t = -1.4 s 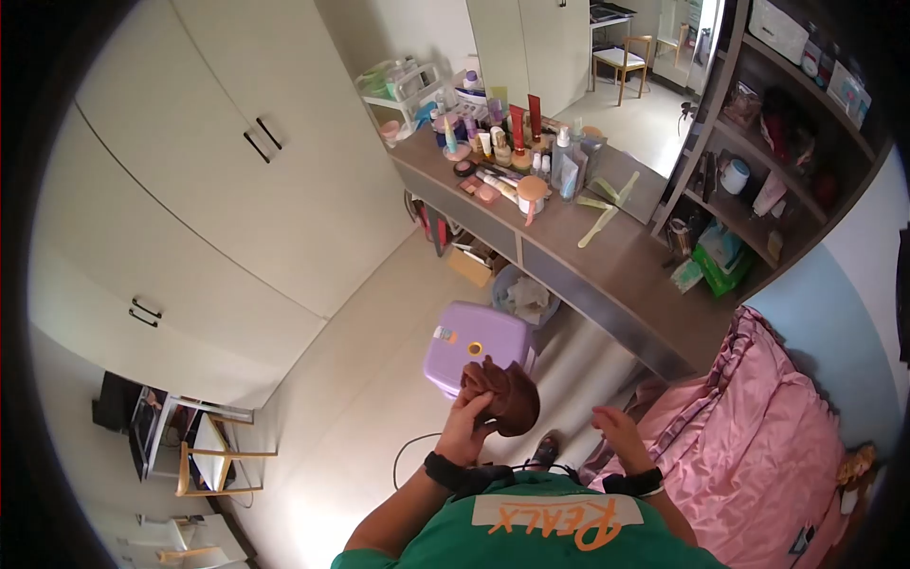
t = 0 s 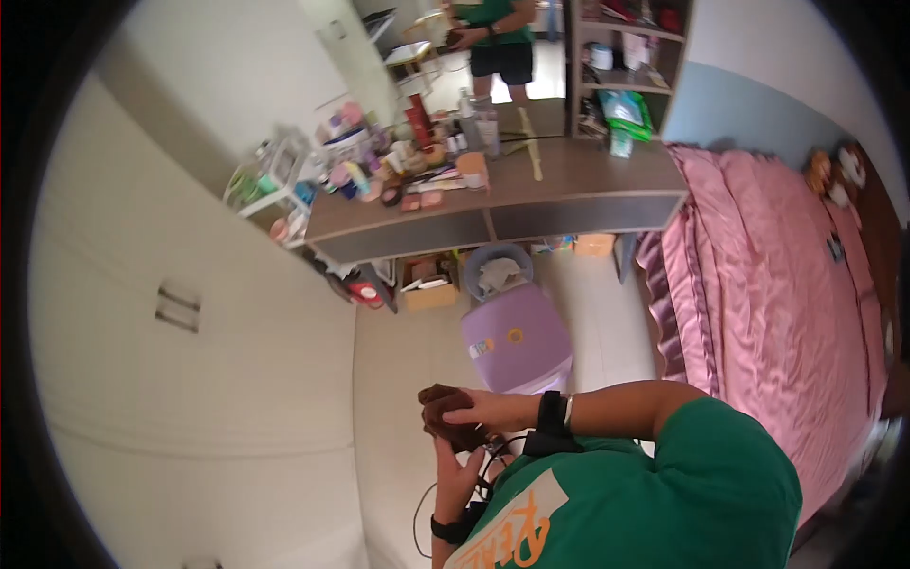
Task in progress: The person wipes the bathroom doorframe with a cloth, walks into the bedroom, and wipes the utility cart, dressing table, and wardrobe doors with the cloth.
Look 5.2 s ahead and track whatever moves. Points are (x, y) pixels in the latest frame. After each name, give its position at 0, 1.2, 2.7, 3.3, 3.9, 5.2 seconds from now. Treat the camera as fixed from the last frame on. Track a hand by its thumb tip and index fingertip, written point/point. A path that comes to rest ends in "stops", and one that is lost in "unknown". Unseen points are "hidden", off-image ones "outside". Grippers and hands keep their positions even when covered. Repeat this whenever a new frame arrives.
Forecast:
brown cloth: (449, 415) (568, 209) (547, 242) (411, 320) (334, 354) (360, 243)
left hand: (478, 451)/(448, 418) (477, 386)/(474, 379) (454, 420)/(455, 417) (395, 352)/(393, 346) (327, 353)/(333, 341) (361, 238)/(358, 249)
right hand: (447, 420)/(428, 405) (567, 208)/(591, 211) (556, 242)/(558, 240) (407, 319)/(408, 316) (370, 333)/(378, 321) (400, 215)/(401, 215)

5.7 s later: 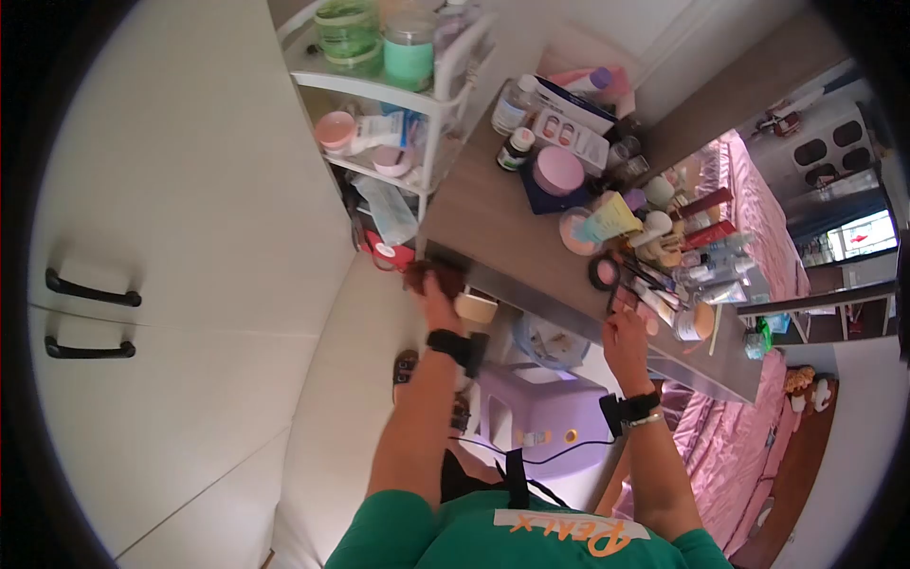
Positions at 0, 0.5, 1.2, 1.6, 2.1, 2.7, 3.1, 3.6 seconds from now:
brown cloth: (432, 277) (427, 201) (397, 219) (394, 230) (430, 219) (290, 242) (372, 231) (311, 78)
left hand: (439, 274)/(435, 267) (429, 187)/(433, 186) (399, 206)/(409, 199) (399, 217)/(411, 201) (414, 201)/(415, 187) (267, 283)/(263, 259) (400, 304)/(356, 248) (409, 372)/(409, 330)
right hand: (608, 325)/(610, 324) (608, 322)/(610, 322) (611, 317)/(616, 301) (609, 322)/(615, 299) (515, 255)/(519, 191) (354, 184)/(327, 160) (405, 208)/(347, 236) (358, 45)/(315, 40)

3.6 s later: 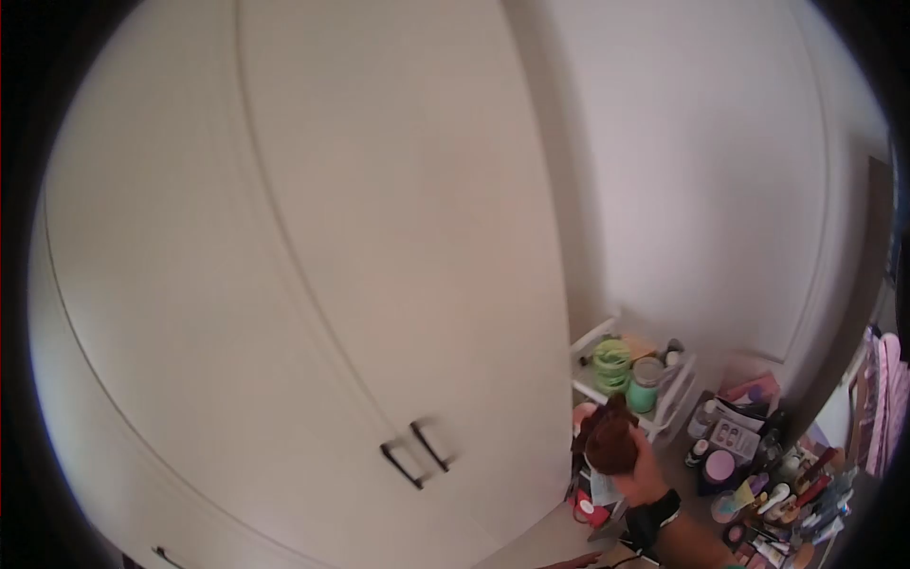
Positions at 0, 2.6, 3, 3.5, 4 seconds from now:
brown cloth: (609, 437) (519, 153) (522, 400) (382, 278) (537, 251)
left hand: outside/(597, 553) outside outside outside outside
right hand: (627, 429)/(611, 417) (509, 152)/(531, 129) (505, 409)/(523, 387) (357, 309)/(352, 291) (516, 258)/(537, 233)

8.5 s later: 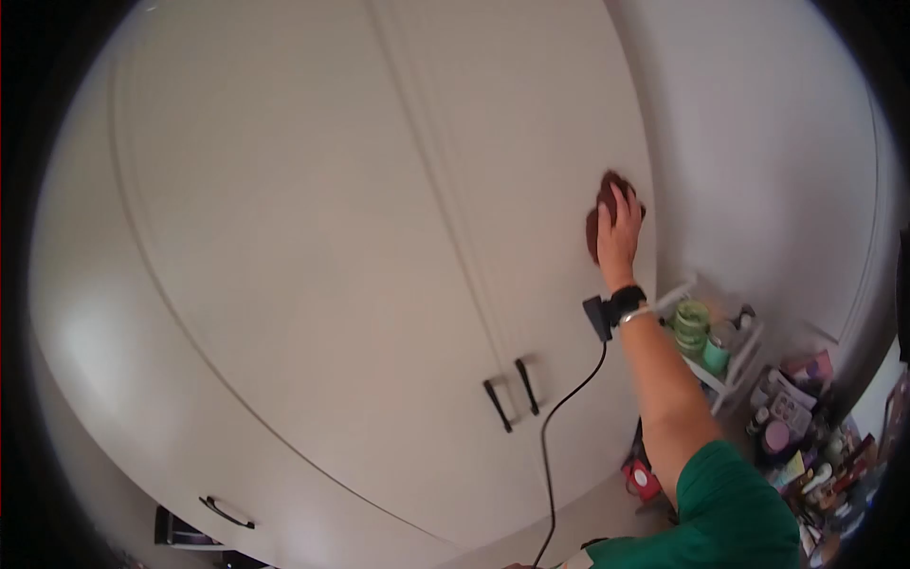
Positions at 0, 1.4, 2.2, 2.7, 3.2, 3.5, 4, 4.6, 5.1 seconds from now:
brown cloth: (611, 216) (569, 332) (583, 436) (491, 563) outside (483, 504) (267, 254) (257, 442) hidden
left hand: outside outside outside (471, 567)/(478, 550) outside/(470, 567) outside outside outside outside
right hand: (601, 205)/(614, 185) (543, 350)/(540, 329) (622, 410)/(594, 396) (492, 531)/(474, 534) outside/(458, 562) (473, 511)/(483, 492) (260, 279)/(260, 239) (270, 451)/(250, 443) (121, 328)/(109, 306)

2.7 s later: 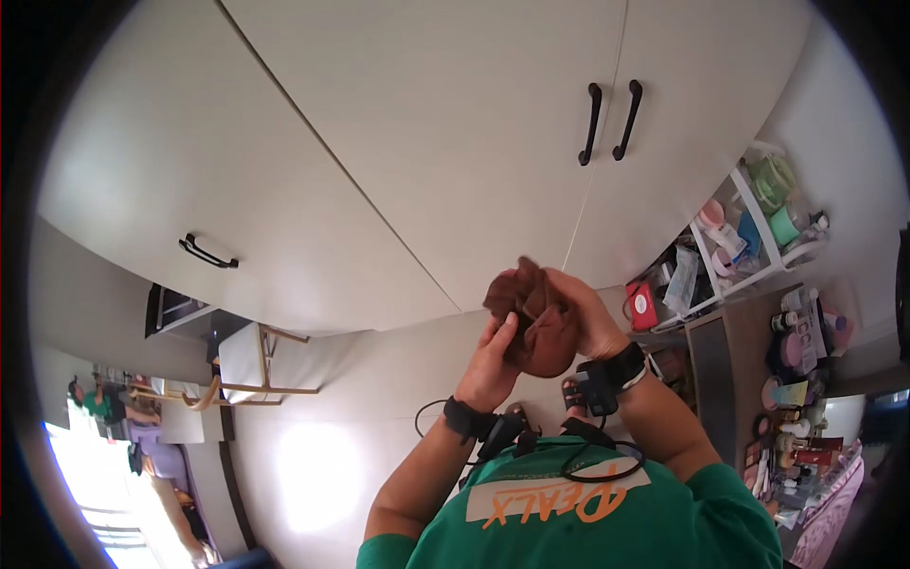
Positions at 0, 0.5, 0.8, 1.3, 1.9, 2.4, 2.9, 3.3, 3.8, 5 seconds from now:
brown cloth: (535, 319) (491, 330) (542, 235) hidden (259, 117) hidden hidden hidden hidden (96, 200)
left hand: (510, 317)/(517, 296) (481, 335)/(497, 320) (466, 360)/(476, 338) (407, 419)/(416, 405) (381, 453)/(387, 438) (341, 420)/(347, 409) (285, 345)/(293, 334) (247, 354)/(269, 349) unknown
right hand: (554, 271)/(526, 271) (492, 363)/(488, 309) (529, 239)/(543, 221) unknown

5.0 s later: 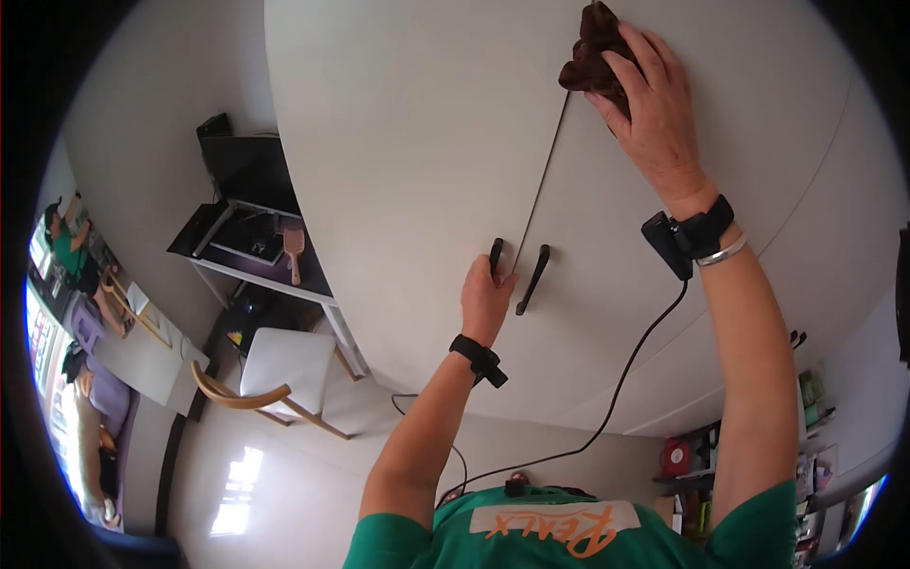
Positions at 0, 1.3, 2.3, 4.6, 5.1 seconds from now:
brown cloth: (603, 64) (622, 46) (680, 165) hidden outside
right hand: (593, 90)/(607, 53) (599, 90)/(613, 47) (686, 170)/(689, 155) unknown

